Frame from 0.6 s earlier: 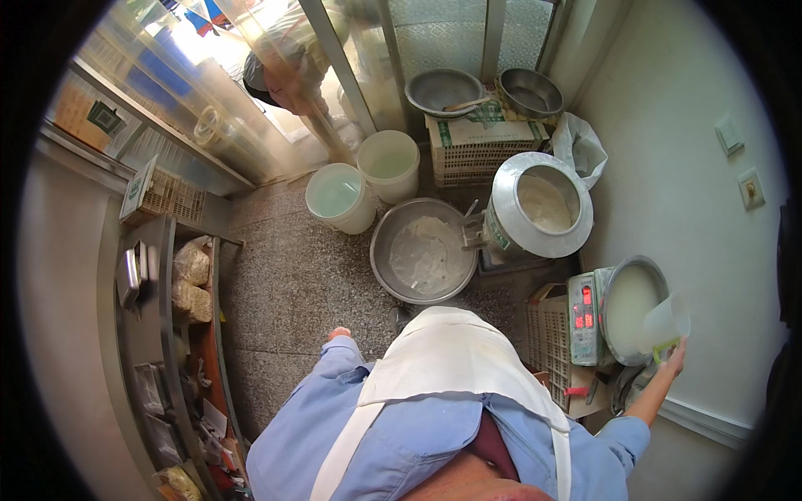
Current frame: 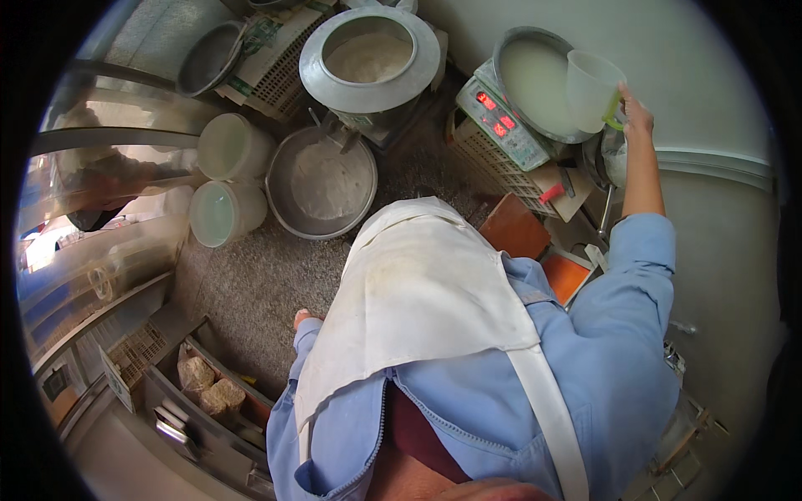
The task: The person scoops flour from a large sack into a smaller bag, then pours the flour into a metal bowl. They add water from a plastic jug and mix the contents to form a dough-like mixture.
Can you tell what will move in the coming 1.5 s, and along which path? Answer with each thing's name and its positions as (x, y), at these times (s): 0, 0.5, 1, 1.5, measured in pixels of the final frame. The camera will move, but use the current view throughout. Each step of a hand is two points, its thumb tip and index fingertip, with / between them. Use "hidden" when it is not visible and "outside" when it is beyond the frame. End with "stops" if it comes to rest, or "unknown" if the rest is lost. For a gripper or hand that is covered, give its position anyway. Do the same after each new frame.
right hand: (618, 84)/(622, 96) (602, 85)/(613, 96) (603, 76)/(620, 85) (604, 72)/(617, 85)

